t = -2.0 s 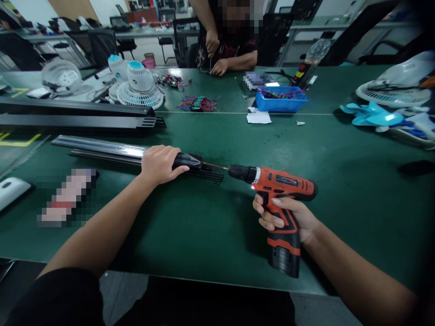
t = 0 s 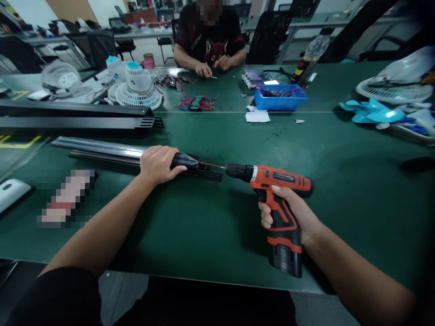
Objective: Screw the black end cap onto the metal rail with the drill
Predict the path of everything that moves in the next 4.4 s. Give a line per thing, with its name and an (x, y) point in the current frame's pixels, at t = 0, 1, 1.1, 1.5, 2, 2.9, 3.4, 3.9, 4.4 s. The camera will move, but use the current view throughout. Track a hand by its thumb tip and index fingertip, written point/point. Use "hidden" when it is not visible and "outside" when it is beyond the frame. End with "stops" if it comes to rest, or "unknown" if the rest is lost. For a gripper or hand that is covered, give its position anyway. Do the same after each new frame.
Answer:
right hand: (268, 186)/(269, 208) (272, 188)/(256, 198) (272, 189)/(256, 196) (280, 187)/(261, 185) (270, 189)/(261, 192) (270, 191)/(259, 197) (269, 190)/(263, 195) (269, 189)/(261, 190) (269, 190)/(260, 194)

